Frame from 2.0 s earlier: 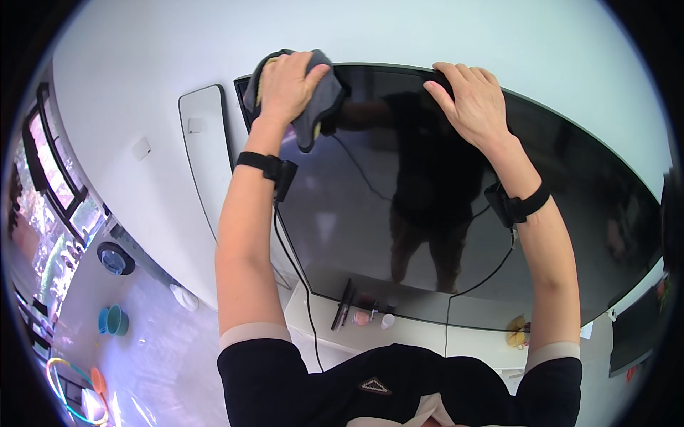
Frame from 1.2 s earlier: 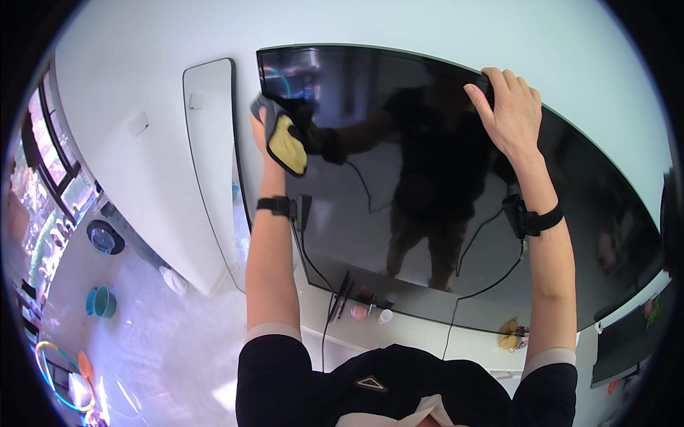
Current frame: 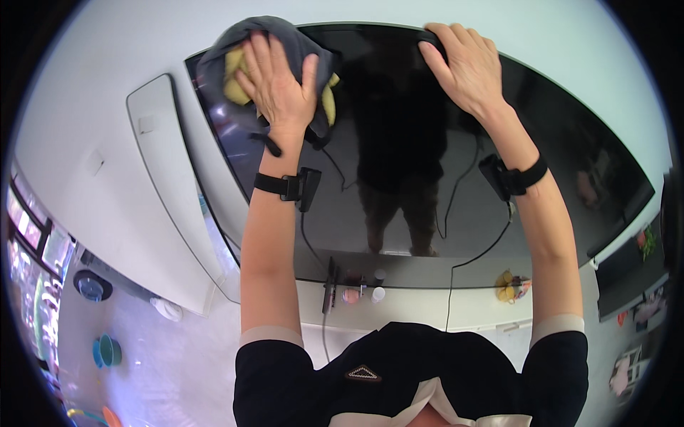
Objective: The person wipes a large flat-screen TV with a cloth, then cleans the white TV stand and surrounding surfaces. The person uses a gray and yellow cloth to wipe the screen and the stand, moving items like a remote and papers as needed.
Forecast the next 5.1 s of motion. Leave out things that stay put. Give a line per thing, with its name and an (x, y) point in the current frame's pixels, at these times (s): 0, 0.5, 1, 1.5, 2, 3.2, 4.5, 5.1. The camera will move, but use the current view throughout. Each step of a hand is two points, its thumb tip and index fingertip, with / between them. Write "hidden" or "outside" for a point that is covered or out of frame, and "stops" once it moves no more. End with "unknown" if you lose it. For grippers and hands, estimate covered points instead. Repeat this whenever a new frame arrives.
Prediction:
gray and yellow cloth: (267, 75) (434, 195) (434, 173) (465, 171) (523, 163) (577, 234) (602, 212) (615, 200)
left hand: (320, 57)/(279, 33) (443, 201)/(449, 182) (456, 181)/(464, 164) (445, 145)/(461, 121) (503, 81)/(513, 55) (565, 159)/(581, 141) (571, 170)/(585, 153) (591, 178)/(600, 165)
right hand: (427, 43)/(431, 27) (424, 45)/(430, 29) (452, 185)/(458, 168) (442, 186)/(453, 160) (501, 167)/(508, 152) (580, 219)/(582, 220) (599, 200)/(602, 200) (616, 201)/(615, 190)

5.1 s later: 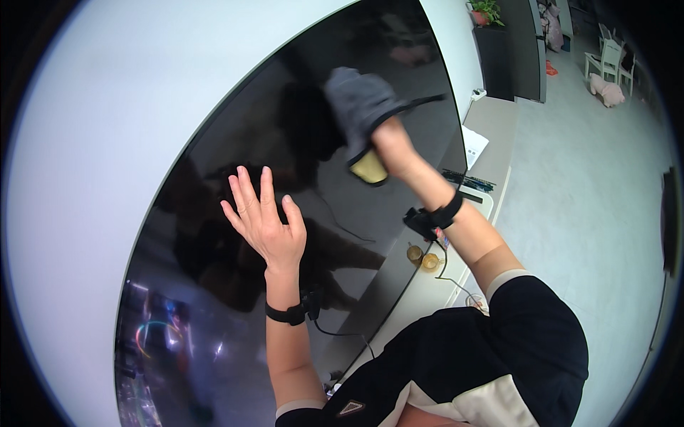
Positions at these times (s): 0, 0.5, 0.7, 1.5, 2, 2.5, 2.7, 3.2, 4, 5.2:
gray and yellow cloth: (363, 117) (381, 73) (420, 94) (437, 105) (403, 30) (443, 118) (412, 86) (446, 166) (433, 94) (385, 195)
left hand: (282, 199)/(264, 169) (324, 147)/(313, 114) (308, 152)/(296, 117) (305, 143)/(289, 109) (355, 138)/(344, 110) (369, 144)/(359, 118) (393, 148)/(386, 122) (394, 155)/(389, 133) (342, 230)/(339, 212) (343, 268)/(338, 249)
right hand: (365, 116)/(348, 107) (371, 92)/(366, 67) (400, 91)/(406, 81) (424, 97)/(423, 105) (390, 44)/(395, 23) (432, 115)/(429, 120) (406, 102)/(409, 79) (441, 157)/(435, 165) (418, 99)/(424, 90) (389, 206)/(383, 193)

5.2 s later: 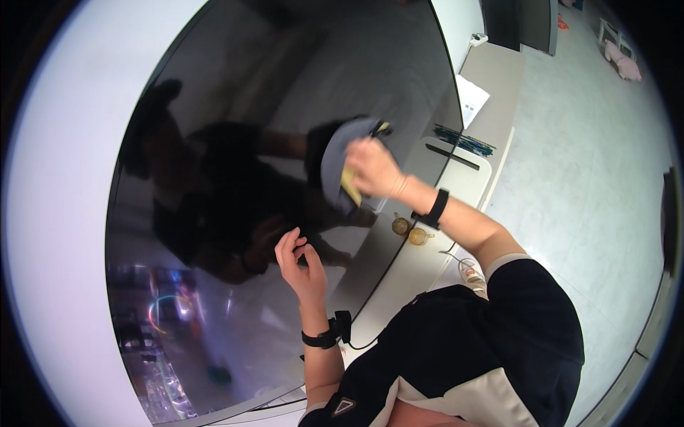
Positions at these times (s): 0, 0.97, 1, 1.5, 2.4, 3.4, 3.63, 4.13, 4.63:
gray and yellow cloth: (351, 160) (269, 278) (272, 276) (231, 299) (278, 284) (286, 268) (248, 316) (252, 285) (227, 295)
left hand: (306, 245)/(298, 229) (273, 305)/(264, 298) (273, 306)/(266, 299) (266, 323)/(259, 318) (271, 324)/(266, 317) (250, 364)/(242, 357) (252, 362)/(245, 354) (226, 367)/(217, 361) (134, 335)/(116, 332)
right hand: (356, 171)/(347, 159) (278, 293)/(267, 300) (283, 283)/(271, 289) (239, 306)/(230, 308) (286, 293)/(272, 294) (279, 268)/(275, 259) (255, 325)/(246, 322) (245, 291)/(241, 282) (220, 299)/(208, 295)

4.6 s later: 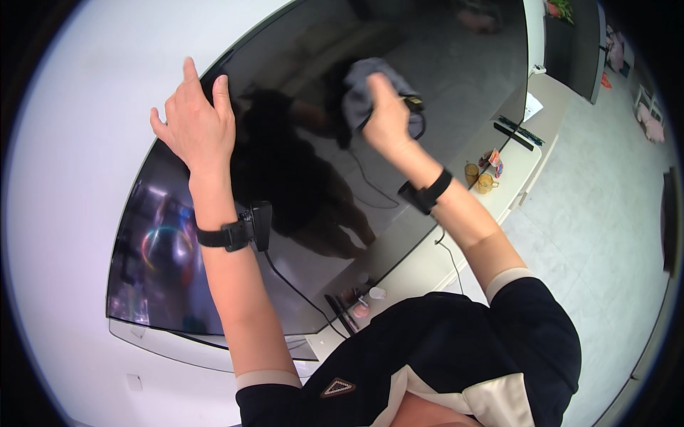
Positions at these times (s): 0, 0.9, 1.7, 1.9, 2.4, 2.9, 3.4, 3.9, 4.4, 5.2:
gray and yellow cloth: (377, 96) (347, 115) (397, 155) (365, 164) (348, 160) (367, 153) (381, 118) (388, 108) (335, 125) (257, 273)
left hand: (221, 78)/(194, 63) (225, 74)/(206, 67) (227, 80)/(203, 66) (227, 79)/(204, 65) (225, 81)/(202, 67) (226, 81)/(201, 68) (227, 80)/(204, 67) (228, 82)/(206, 68) (231, 122)/(195, 96) (174, 328)/(174, 317)
right hand: (358, 105)/(353, 89) (328, 129)/(331, 120) (390, 149)/(398, 136) (357, 173)/(356, 160) (356, 152)/(354, 143) (379, 143)/(378, 130) (378, 106)/(376, 98) (385, 93)/(385, 83) (340, 137)/(335, 130) (258, 290)/(250, 292)

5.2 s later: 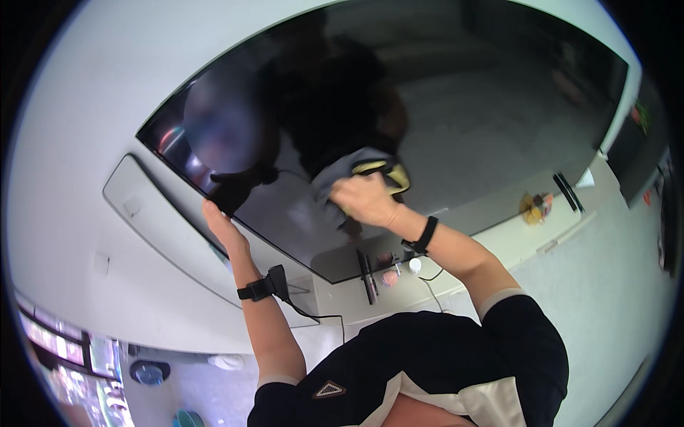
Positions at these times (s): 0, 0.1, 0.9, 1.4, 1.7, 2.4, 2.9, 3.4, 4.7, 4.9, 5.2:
gray and yellow cloth: (361, 178) (352, 203) (336, 237) (182, 140) (232, 175) (213, 196) (192, 142) (260, 208) (194, 185) (199, 181) (197, 172)
left hand: (206, 204)/(209, 194) (210, 201)/(217, 190) (232, 193)/(247, 189) (233, 194)/(250, 185) (249, 204)/(253, 189) (196, 173)/(191, 160) (165, 131)/(167, 123) (248, 201)/(245, 198) (168, 140)/(175, 143) (168, 140)/(173, 143) (164, 129)/(172, 132)
right hand: (350, 197)/(342, 195) (347, 216)/(335, 215) (331, 252)/(325, 251) (196, 147)/(171, 154) (239, 204)/(229, 200) (196, 198)/(164, 192) (191, 88)/(205, 66) (192, 86)/(210, 62) (188, 93)/(202, 69) stops

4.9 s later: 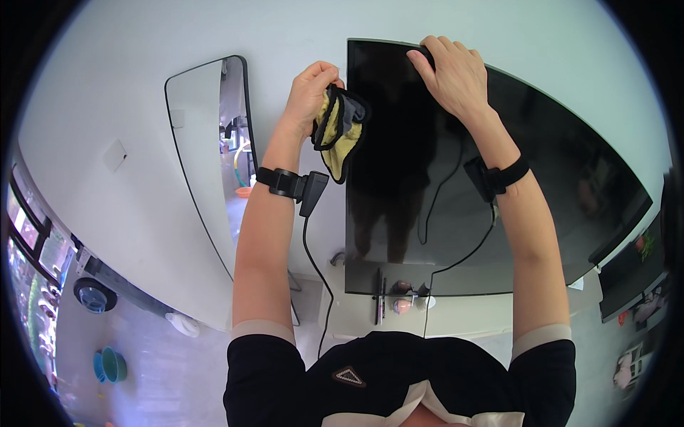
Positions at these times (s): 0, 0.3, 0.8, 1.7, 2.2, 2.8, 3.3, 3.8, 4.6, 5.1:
gray and yellow cloth: (340, 130) (337, 121) (332, 123) (333, 128) (344, 155) (347, 140) (344, 216) (344, 192) (425, 134) (366, 231)
left hand: (335, 71)/(338, 78) (335, 59)/(337, 67) (342, 67)/(349, 60) (341, 70)/(348, 64) (316, 99)/(314, 85) (356, 142)/(348, 128) (349, 213)/(344, 204) (340, 188)/(330, 171) (330, 167)/(337, 160) (335, 171)/(340, 168)
right hand: (410, 54)/(429, 50) (412, 53)/(431, 49) (411, 54)/(431, 49) (411, 54)/(430, 50) (413, 54)/(431, 47) (416, 48)/(435, 48) (415, 50)/(427, 35) (377, 229)/(378, 206) (432, 152)/(425, 116) (380, 249)/(370, 246)

